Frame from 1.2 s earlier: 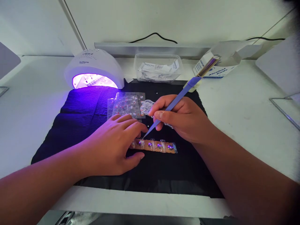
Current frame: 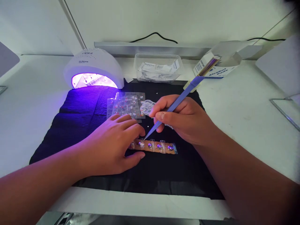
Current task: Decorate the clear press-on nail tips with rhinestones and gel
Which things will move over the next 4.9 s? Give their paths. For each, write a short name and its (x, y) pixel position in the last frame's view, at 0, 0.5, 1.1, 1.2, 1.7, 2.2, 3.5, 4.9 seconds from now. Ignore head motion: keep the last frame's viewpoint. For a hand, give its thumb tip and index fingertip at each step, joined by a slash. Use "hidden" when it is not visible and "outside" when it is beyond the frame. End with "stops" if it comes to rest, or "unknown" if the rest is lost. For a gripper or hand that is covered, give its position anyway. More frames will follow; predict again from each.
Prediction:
purple tweezers with pusher end: (173, 106) (172, 107) (172, 106) (172, 106) (172, 107) (172, 107) (196, 89) (200, 80)
left hand: (140, 149)/(140, 141) (141, 149)/(141, 141) (140, 149)/(141, 140) (140, 149)/(141, 139) (139, 152)/(143, 135) (134, 144)/(143, 150) (136, 141)/(146, 149) (95, 96)/(91, 90)
right hand: (152, 115)/(153, 116) (151, 117)/(152, 119) (152, 116)/(152, 118) (152, 116)/(152, 118) (152, 116)/(152, 118) (151, 116)/(150, 118) (177, 82)/(176, 88) (186, 71)/(181, 81)

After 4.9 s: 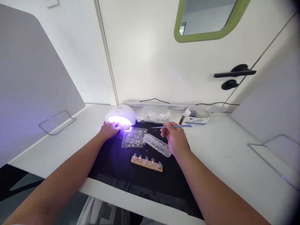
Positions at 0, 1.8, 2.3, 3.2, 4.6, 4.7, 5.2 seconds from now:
purple tweezers with pusher end: (172, 126) (171, 128) (167, 128) (161, 132) (172, 131) stops
clear nail sticker sheet: (135, 137) (135, 137) (139, 135) (145, 136) (148, 133) (148, 134) (150, 135)
left hand: (119, 127)/(117, 124) (109, 141)/(107, 141) (141, 147)/(144, 128) (137, 134)/(141, 137) (138, 138)/(136, 127) (139, 142)/(138, 128) (139, 142)/(139, 126)
right hand: (164, 122)/(165, 126) (164, 122)/(164, 127) (161, 125)/(161, 128) (158, 127)/(158, 132) (167, 127)/(164, 130) stops

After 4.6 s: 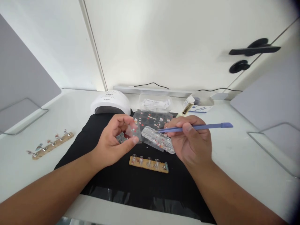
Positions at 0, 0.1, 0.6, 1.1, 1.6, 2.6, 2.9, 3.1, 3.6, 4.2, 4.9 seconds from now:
purple tweezers with pusher end: (193, 128) (193, 128) (193, 129) (190, 130) (187, 131) (189, 137) (189, 139) (189, 138) (184, 137) (184, 138) (181, 139)
left hand: (137, 138)/(134, 122) (139, 142)/(138, 124) (139, 142)/(139, 121) (139, 140)/(139, 127) (137, 133)/(135, 124) (141, 140)/(141, 130) (140, 142)/(141, 132) (139, 140)/(140, 126) (138, 138)/(140, 128) (138, 134)/(139, 125) (138, 132)/(139, 129)
right hand: (184, 123)/(179, 126) (184, 123)/(179, 127) (182, 123)/(178, 129) (179, 125)/(174, 129) (176, 127)/(171, 132) (173, 132)/(168, 136) (172, 134)/(167, 136) (172, 133)/(168, 137) (166, 134)/(163, 134) (164, 134)/(162, 134) (159, 136)/(157, 135)

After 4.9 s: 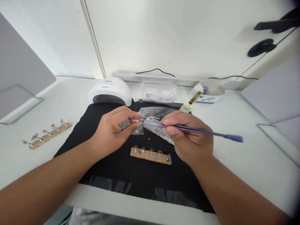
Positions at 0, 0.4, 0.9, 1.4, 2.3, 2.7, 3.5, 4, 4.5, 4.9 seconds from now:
purple tweezers with pusher end: (192, 130) (191, 128) (192, 128) (190, 128) (187, 123) (187, 113) (175, 122) (179, 122) (191, 128) (183, 128)
clear nail sticker sheet: (156, 121) (155, 120) (155, 120) (155, 118) (154, 118) (134, 119) stops
small pink and white nail sticker: hidden hidden hidden hidden (139, 123) (150, 122) (150, 150) (150, 147) (158, 150) (155, 151)
left hand: (139, 122)/(141, 119) (139, 123)/(140, 121) (139, 124)/(141, 121) (139, 124)/(140, 119) (138, 125)/(138, 120) (128, 114)/(124, 109) (144, 160)/(147, 145) (146, 162)/(150, 149) (147, 159)/(148, 150) (148, 158)/(150, 152)
right hand: (164, 126)/(163, 125) (166, 125)/(164, 125) (168, 127)/(166, 126) (167, 126)/(163, 124) (171, 120)/(167, 119) (173, 108)/(174, 108) (161, 125)/(159, 125) (165, 122)/(163, 120) (178, 126)/(177, 123) (169, 129)/(168, 128)

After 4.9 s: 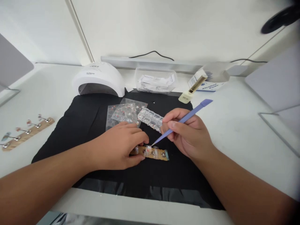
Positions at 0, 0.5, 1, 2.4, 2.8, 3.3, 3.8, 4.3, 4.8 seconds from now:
purple tweezers with pusher end: (182, 121) (181, 123) (181, 124) (181, 124) (182, 125) (182, 125) (188, 126) stops
left hand: (142, 154)/(144, 148) (144, 153)/(141, 152) (143, 153)/(140, 152) (143, 154)/(140, 152) (146, 156)/(146, 149) (146, 156)/(146, 149) (141, 158)/(144, 144) (144, 156)/(145, 146) (144, 155)/(144, 148)
right hand: (165, 122)/(164, 121) (162, 127)/(161, 126) (160, 128)/(160, 127) (161, 129)/(160, 128) (160, 130)/(160, 128) (162, 130)/(162, 129) stops

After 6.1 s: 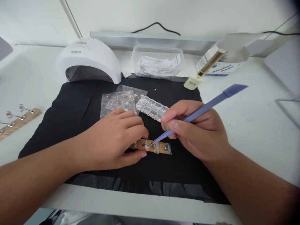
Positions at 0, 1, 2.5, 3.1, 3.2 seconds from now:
left hand: (143, 148)/(143, 141) (142, 147)/(143, 141) (139, 145)/(147, 150) (144, 148)/(146, 140) (144, 147)/(146, 141)

